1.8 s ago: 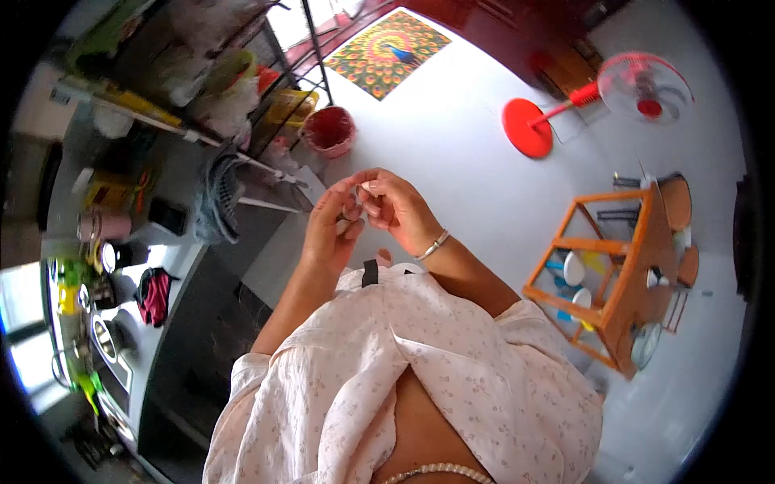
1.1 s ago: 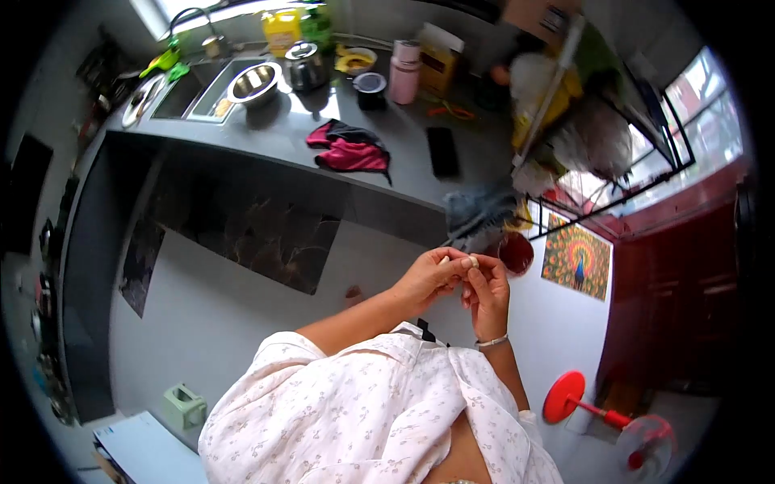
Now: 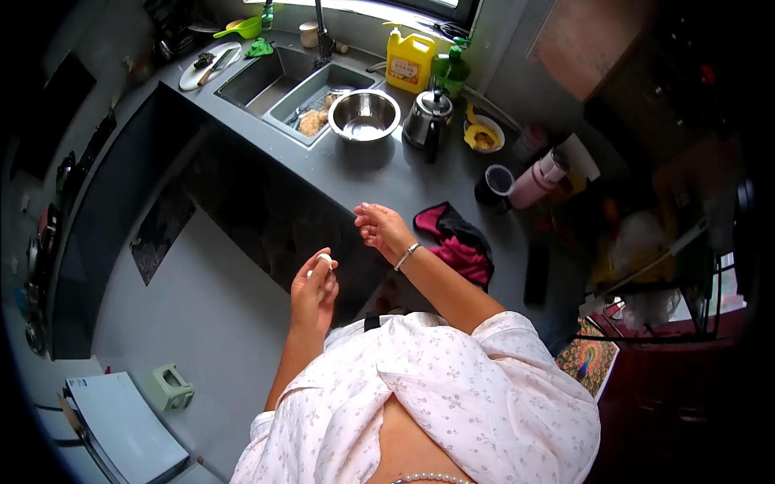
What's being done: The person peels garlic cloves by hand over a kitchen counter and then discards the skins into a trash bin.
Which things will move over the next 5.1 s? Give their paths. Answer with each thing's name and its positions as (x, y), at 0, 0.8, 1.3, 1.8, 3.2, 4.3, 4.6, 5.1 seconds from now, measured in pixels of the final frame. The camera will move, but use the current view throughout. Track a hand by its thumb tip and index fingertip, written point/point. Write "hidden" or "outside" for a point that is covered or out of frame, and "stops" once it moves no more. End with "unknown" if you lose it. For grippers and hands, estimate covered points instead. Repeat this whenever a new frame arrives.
stainless steel bowl: (364, 116) (371, 107) (381, 99) stops
handful of garlic cloves: (310, 273) (319, 154) (313, 117) (325, 112) (319, 115) (320, 112) (319, 115) (313, 120)
garlic clove: (325, 259) (333, 148) (330, 119) (343, 112) (334, 115) stops
left hand: (324, 262)/(328, 252) (336, 147)/(336, 145) (330, 118)/(332, 113) (339, 115)/(345, 114) (332, 116)/(336, 116) (334, 114)/(342, 117) (332, 118)/(339, 120) (332, 106)/(344, 110)
right hand: (366, 204)/(358, 213) (380, 122)/(377, 127) (337, 120)/(336, 117) (347, 113)/(349, 111) (336, 117)/(340, 118) (341, 116)/(341, 122) (338, 117)/(338, 123) (346, 114)/(344, 119)

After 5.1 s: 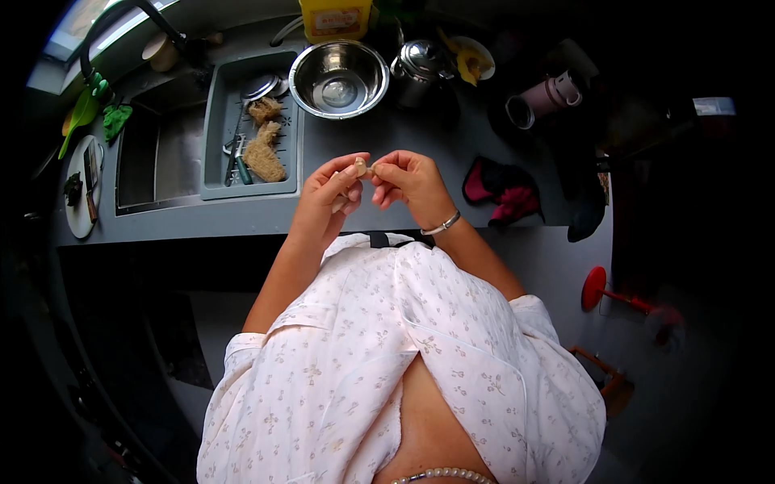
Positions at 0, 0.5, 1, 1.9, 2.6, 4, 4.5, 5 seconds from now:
steel cleaver with wooden handle: (91, 173) (91, 173) (91, 173) (91, 173) (91, 173) (91, 184) (96, 193) (92, 188)
handful of garlic cloves: (339, 202) (291, 240) (275, 309) hidden (84, 285) (84, 202) (79, 228) (90, 199)
garlic clove: (361, 167) (220, 248) (191, 370) (76, 387) (31, 269) (48, 210) (43, 210) (38, 210)
left hand: (353, 167)/(364, 157) (285, 205)/(300, 187) (252, 281)/(259, 266) (129, 347)/(128, 340) (77, 271)/(79, 266) (84, 196)/(86, 192) (76, 220)/(78, 216) (91, 199)/(93, 195)
right hand: (381, 165)/(376, 170) (395, 166)/(399, 179) (311, 198)/(315, 209) (123, 256)/(127, 256) (101, 203)/(105, 203) (88, 220)/(86, 204) (97, 226)/(90, 211) (88, 228)/(88, 211)

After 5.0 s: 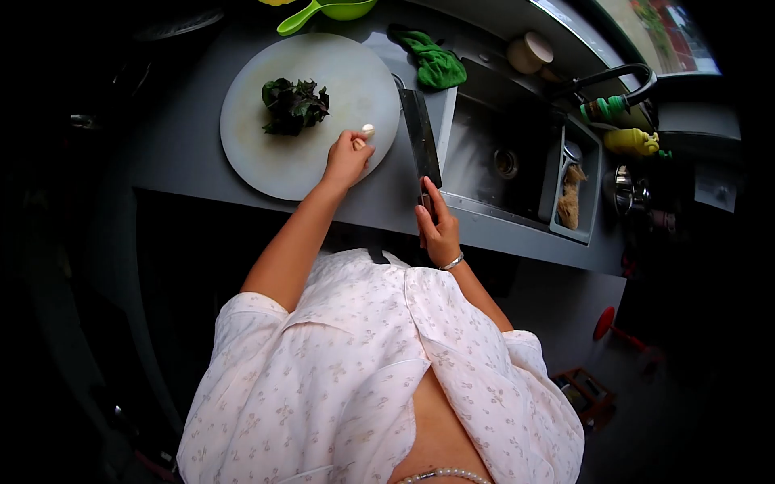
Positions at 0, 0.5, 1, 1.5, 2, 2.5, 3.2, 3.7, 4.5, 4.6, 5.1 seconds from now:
steel cleaver with wooden handle: (421, 143) (433, 152) (416, 162) (387, 169) (410, 170) (395, 169) (399, 157) (404, 141) (413, 178) (409, 178) (384, 182)
handful of garlic cloves: (358, 144) (348, 157) (337, 171) (325, 186) (322, 187) (318, 188) (323, 191) (342, 181) (328, 190) (326, 191) (317, 197)
garlic clove: hidden (369, 136) (371, 141) (368, 126) (366, 111) stops
left hand: (372, 149)/(365, 140) (372, 139)/(371, 129) (364, 144)/(361, 130) (328, 158)/(333, 159) (329, 151)/(329, 147) (321, 170)/(322, 162) (326, 167)/(329, 162) (348, 169)/(350, 164) (369, 159)/(364, 146) (365, 161)/(360, 147) (316, 177)/(314, 166)
right hand: (419, 210)/(426, 180) (427, 219)/(436, 191) (414, 228)/(423, 201) (392, 233)/(394, 204) (404, 243)/(415, 215) (392, 239)/(401, 210) (401, 231)/(405, 202) (409, 208)/(414, 176) (412, 244)/(419, 214) (409, 244)/(416, 215) (387, 249)/(388, 221)

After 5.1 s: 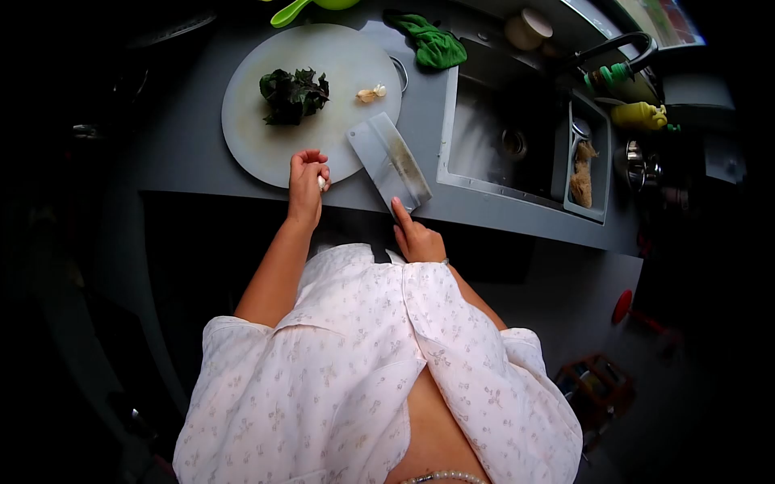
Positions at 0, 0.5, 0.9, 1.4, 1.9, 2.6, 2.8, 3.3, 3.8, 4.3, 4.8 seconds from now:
steel cleaver with wooden handle: (390, 165) (385, 166) (435, 150) (429, 160) (384, 156) (438, 148) (434, 153) (424, 157) (384, 164) (429, 151) (445, 143)
garlic clove: (373, 131) (377, 121) (381, 113) stops
garlic clove: hidden hidden hidden (359, 131) (358, 130) (357, 130) (357, 115) stops
left hand: (319, 163)/(317, 152) (318, 154)/(322, 161) (377, 131)/(373, 126) (370, 137)/(361, 127) (311, 142)/(318, 144) (370, 151)/(366, 143) (373, 136)/(363, 122) (365, 161)/(358, 133) (324, 163)/(321, 152) (341, 162)/(332, 147) (362, 145)/(359, 133)
right hand: (396, 233)/(396, 203) (396, 231)/(395, 202) (426, 220)/(437, 191) (427, 228)/(436, 197) (402, 228)/(404, 202) (433, 220)/(443, 191) (431, 225)/(441, 195) (424, 229)/(433, 199) (396, 228)/(394, 200) (428, 224)/(435, 194) (432, 202)/(444, 175)

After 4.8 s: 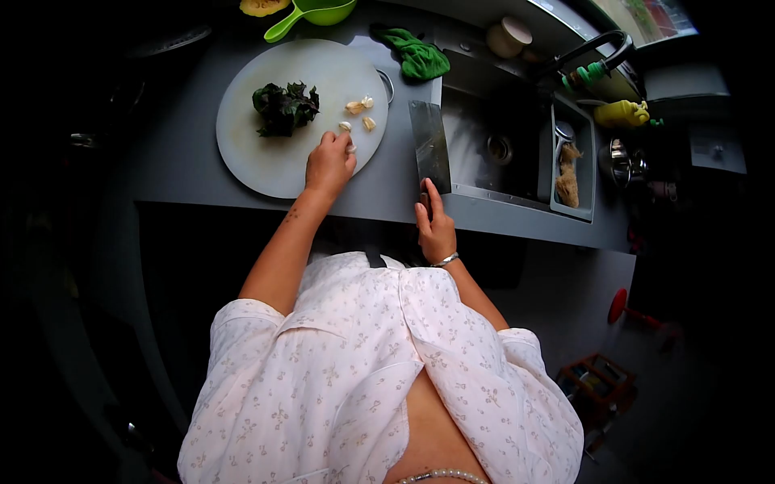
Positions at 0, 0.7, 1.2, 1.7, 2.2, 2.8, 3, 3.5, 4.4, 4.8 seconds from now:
steel cleaver with wooden handle: (430, 150) (415, 144) stops
garlic clove: (351, 148) (325, 150) (329, 152) (319, 145) (335, 144) (343, 157) (348, 157) (341, 152) stops
left hand: (351, 154)/(348, 143) (313, 149)/(324, 147) (324, 143)/(336, 141) (311, 140)/(322, 137) (327, 148)/(331, 141) (328, 156)/(332, 158) (319, 159)/(325, 162) (297, 164)/(317, 156) (306, 170)/(320, 165) (325, 167)/(338, 162)
right hand: (420, 206)/(430, 180) (397, 192)/(405, 175) (345, 160)/(341, 152) (330, 156)/(329, 146) (342, 144)/(340, 145) (349, 156)/(340, 151) (348, 157)/(345, 152) (351, 117)/(366, 91) (345, 131)/(344, 124) (347, 127)/(349, 122)

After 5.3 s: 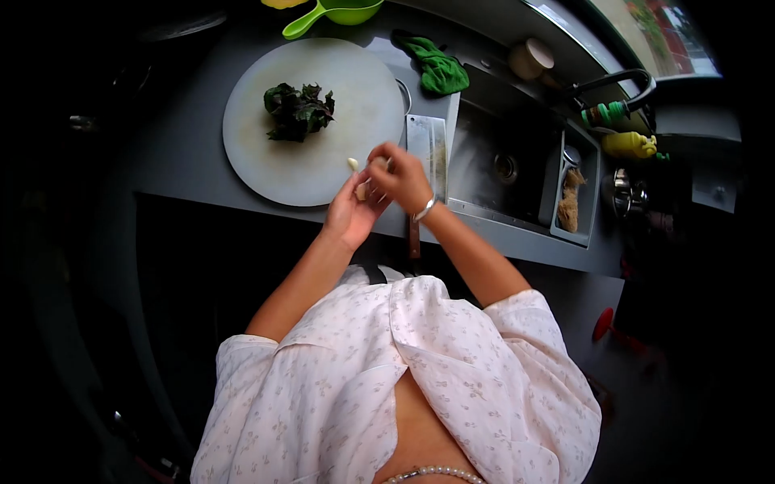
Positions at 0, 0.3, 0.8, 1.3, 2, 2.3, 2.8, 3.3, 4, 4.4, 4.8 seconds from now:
handful of garlic cloves: (373, 173) (396, 197) (506, 266) (573, 326) (618, 283) (620, 272) (623, 260) (625, 267) stops
left hand: (359, 174)/(377, 170) (388, 171)/(404, 173) (514, 239)/(519, 248) (587, 313)/(584, 313) (624, 278)/(623, 276) (628, 264)/(625, 265) (630, 248)/(627, 248) (631, 257)/(626, 258) stops
right hand: (373, 168)/(373, 161) (406, 205)/(407, 184) (535, 262)/(529, 249) (586, 326)/(588, 320) (630, 290)/(629, 285) (634, 275)/(634, 268) (637, 261)/(635, 258) (635, 267)/(634, 265) (632, 260)/(630, 259) stops

